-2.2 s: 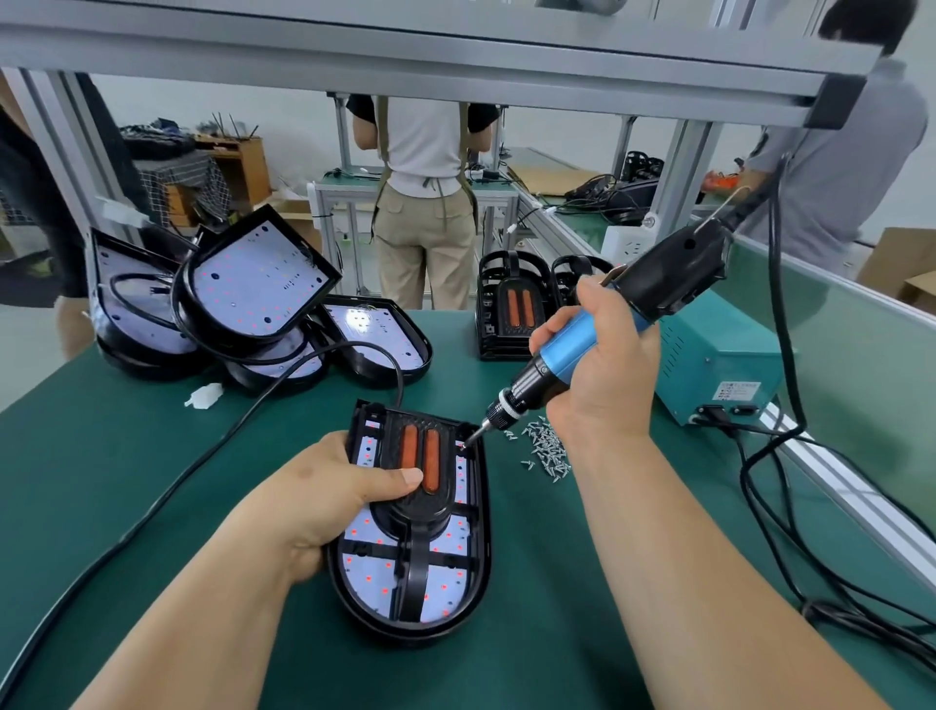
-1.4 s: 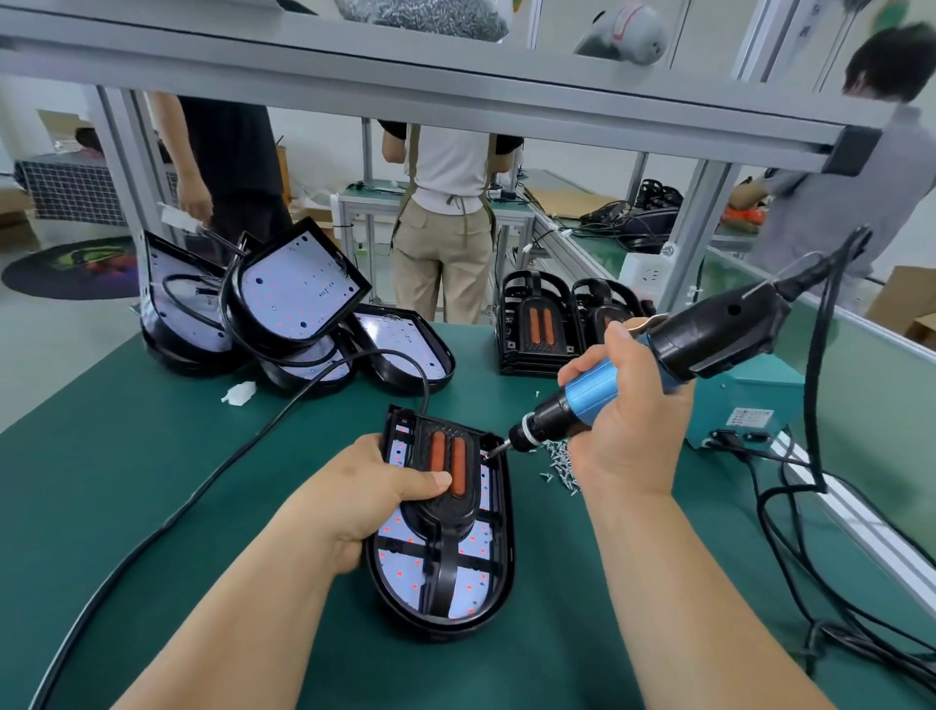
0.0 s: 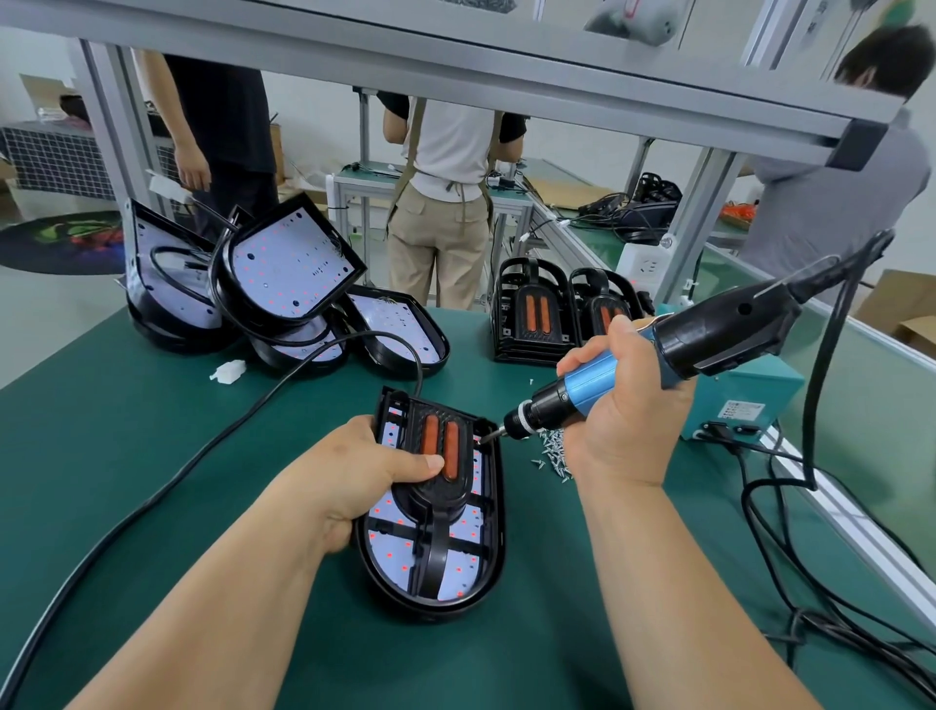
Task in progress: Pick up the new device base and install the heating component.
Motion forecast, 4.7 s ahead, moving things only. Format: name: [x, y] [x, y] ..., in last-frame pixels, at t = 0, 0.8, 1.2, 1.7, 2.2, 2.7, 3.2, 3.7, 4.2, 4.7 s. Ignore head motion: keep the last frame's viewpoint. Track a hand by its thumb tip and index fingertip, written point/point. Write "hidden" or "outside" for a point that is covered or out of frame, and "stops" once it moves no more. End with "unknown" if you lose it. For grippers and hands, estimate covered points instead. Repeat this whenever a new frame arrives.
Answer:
blue and black electric screwdriver: [626, 369] [619, 359] [705, 421] [649, 453] [649, 455] [665, 453] stops
black device with orange-striped component and cable: [431, 502] [432, 501] [430, 486] [437, 479] [416, 454] stops
left hand: [434, 474]/[438, 457] [434, 472]/[438, 457] [432, 461]/[435, 448] [435, 394]/[386, 335] [525, 440]/[533, 444] [542, 405]/[549, 413] [517, 449]/[530, 430] [505, 440]/[513, 416] stops
right hand: [605, 324]/[617, 339] [588, 321]/[602, 326] [722, 367]/[718, 386] [640, 403]/[640, 425] [642, 405]/[641, 427] [668, 406]/[662, 426] [691, 404]/[674, 425] [691, 399]/[674, 423] [688, 400]/[671, 422] [687, 398]/[668, 419]

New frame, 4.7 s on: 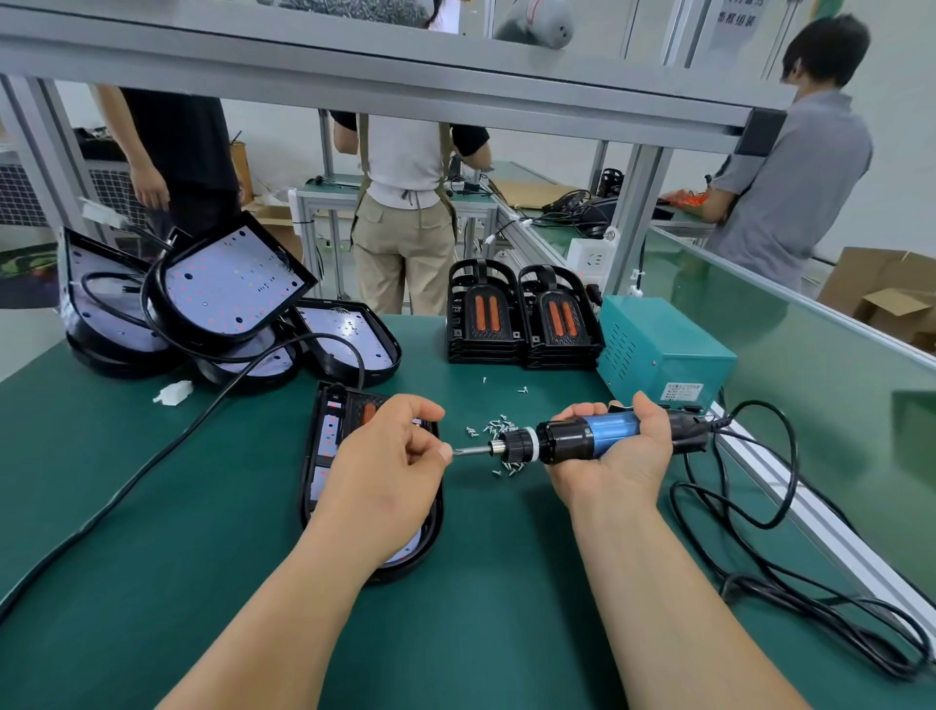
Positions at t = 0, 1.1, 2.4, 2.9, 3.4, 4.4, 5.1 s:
blue and black electric screwdriver: [605, 433] [606, 433] [510, 391] [489, 368] [545, 380] [569, 385] [573, 383]
black device with orange-striped component and cable: [342, 457] [342, 457] [386, 472] [389, 474] [392, 472] [388, 479] [388, 479]
small silver screw: [450, 452] [445, 446] [354, 490] [336, 495] [366, 469] [377, 445] [377, 445]
left hand: [439, 442]/[442, 417] [337, 372]/[339, 339] [361, 432]/[374, 451] [363, 432]/[374, 452] [349, 407]/[359, 437] [395, 448]/[383, 457] [392, 452]/[382, 458]
right hand: [619, 383]/[605, 405] [623, 386]/[610, 407] [513, 335]/[509, 349] [474, 314]/[481, 323] [549, 324]/[544, 337] [586, 330]/[573, 350] [587, 326]/[574, 347]

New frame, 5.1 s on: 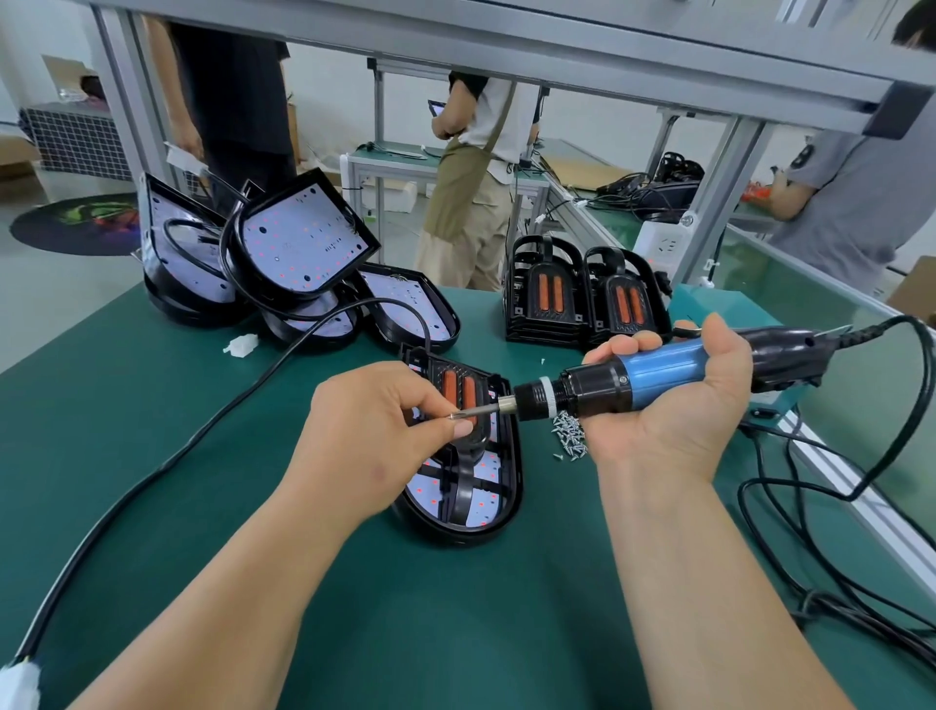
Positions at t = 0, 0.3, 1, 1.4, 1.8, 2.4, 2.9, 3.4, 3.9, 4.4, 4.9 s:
blue and black electric screwdriver: [665, 372] [665, 360] [617, 376] [608, 375] [609, 373] [598, 359] [564, 326] [564, 332] [576, 349] stops
small silver screw: [452, 416] [452, 429] [429, 456] [423, 461] [424, 458] [420, 462] hidden hidden hidden hidden hidden
left hand: [465, 424]/[459, 429] [470, 435]/[473, 432] [420, 396]/[405, 393] [412, 382]/[407, 438] [405, 377]/[388, 434] [401, 381]/[398, 421] [414, 383]/[402, 437] [407, 387]/[387, 440] stops
right hand: [689, 312]/[671, 333] [693, 308]/[675, 310] [628, 316]/[621, 327] [619, 322]/[613, 330] [615, 320]/[611, 326] [597, 304]/[595, 310] [553, 271]/[557, 288] [545, 285]/[553, 295] [551, 293]/[557, 314] [549, 298]/[553, 316] [548, 303]/[559, 324]

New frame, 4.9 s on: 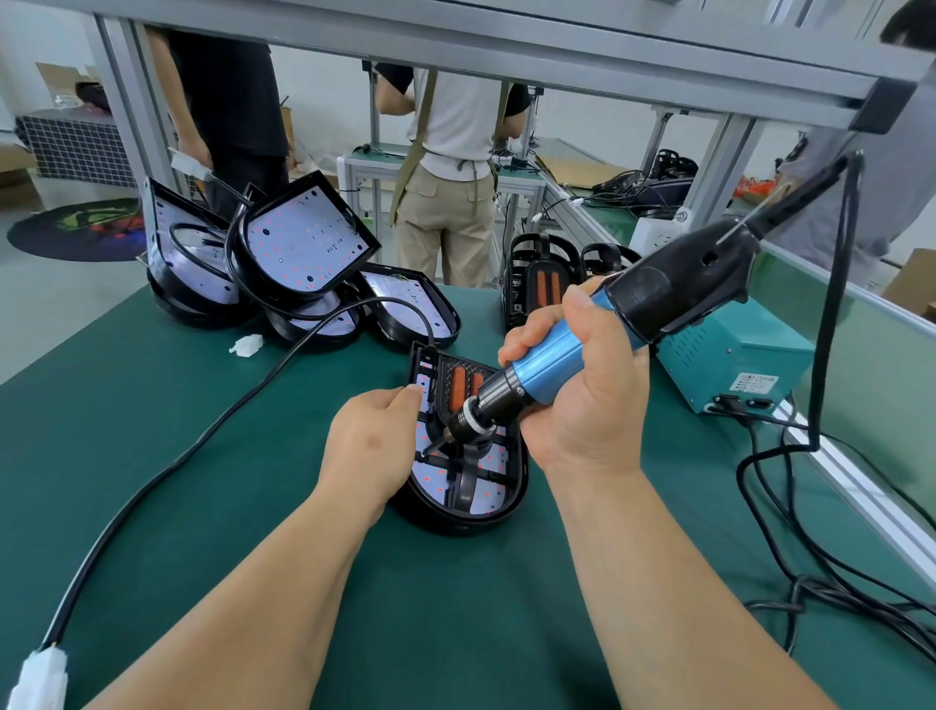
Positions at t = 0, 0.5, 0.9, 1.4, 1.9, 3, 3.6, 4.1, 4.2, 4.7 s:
blue and black electric screwdriver: [575, 344] [588, 358] [626, 382] [647, 429] [656, 433] [691, 443] stops
black device with orange-striped component and cable: [462, 439] [463, 439] [465, 436] [462, 437] [464, 434] [451, 424] [297, 293] [194, 310] [169, 319] [249, 311]
left hand: [413, 388]/[391, 432] [413, 384]/[395, 434] [410, 384]/[408, 431] [415, 379]/[437, 414] [267, 401]/[249, 377] [443, 408]/[462, 421] [299, 300]/[312, 286] [192, 309]/[208, 283] [158, 313]/[176, 296] [245, 314]/[247, 292]
right hand: [547, 296]/[558, 317] [577, 302]/[584, 313] [609, 331]/[609, 355] [618, 401]/[630, 408] [640, 405]/[650, 420] [505, 403]/[523, 416] [341, 490]/[353, 518] [418, 425]/[425, 447] [430, 409]/[447, 441] [512, 353]/[503, 346]

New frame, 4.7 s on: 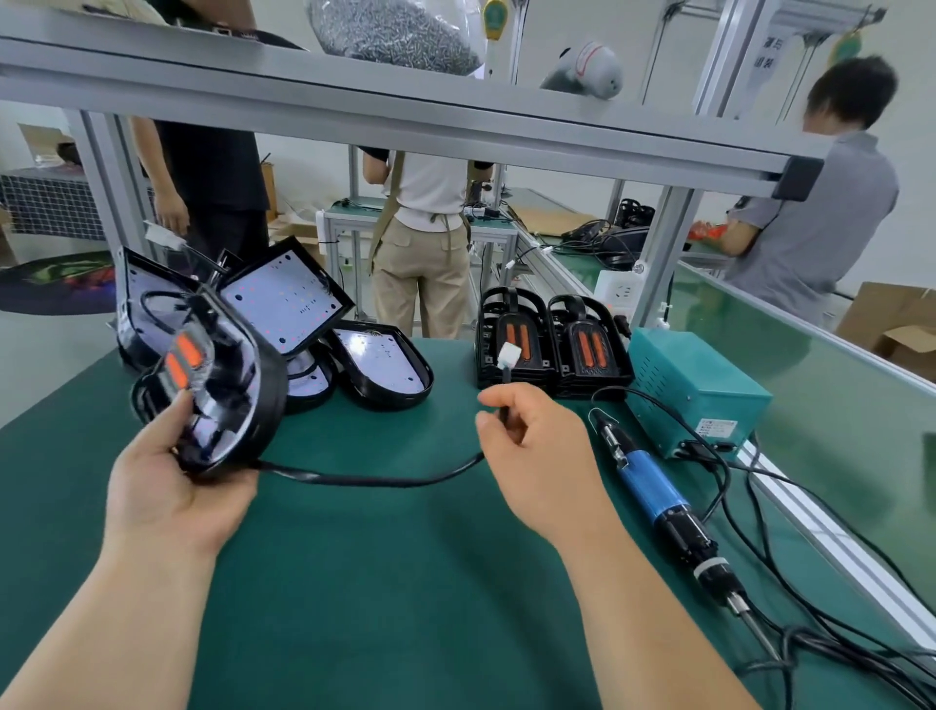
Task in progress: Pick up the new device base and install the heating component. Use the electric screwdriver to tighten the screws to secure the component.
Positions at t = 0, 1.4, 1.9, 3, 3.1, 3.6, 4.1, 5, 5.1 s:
black device with orange-striped component and cable: [216, 381] [405, 453] [426, 455] [459, 459] [502, 470] [877, 585] outside outside outside
left hand: [213, 384]/[215, 364] [379, 438]/[353, 400] [390, 444]/[375, 426] [364, 413]/[397, 400] [404, 419]/[422, 400] [702, 475]/[704, 485] outside outside outside
right hand: [479, 413]/[470, 407] [462, 425]/[424, 447] [479, 429]/[475, 411] [529, 442]/[520, 414] [574, 452]/[568, 424] outside outside outside outside

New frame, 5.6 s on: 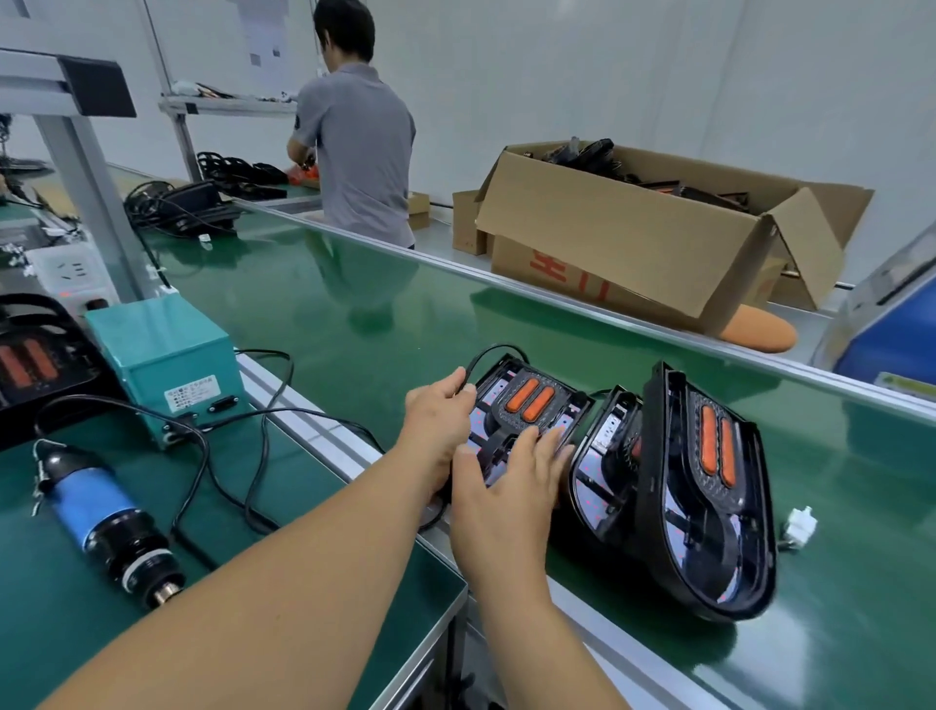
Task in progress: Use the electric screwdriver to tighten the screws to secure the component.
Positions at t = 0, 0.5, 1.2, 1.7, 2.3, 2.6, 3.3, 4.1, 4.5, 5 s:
black device with orange-striped component and cable: [519, 422] [514, 424] [431, 470] hidden hidden hidden hidden hidden hidden hidden
left hand: [468, 386]/[461, 369] [422, 357]/[421, 377] outside outside outside outside unknown
right hand: [464, 445]/[534, 416] [465, 438]/[530, 407] outside outside outside outside outside outside outside outside

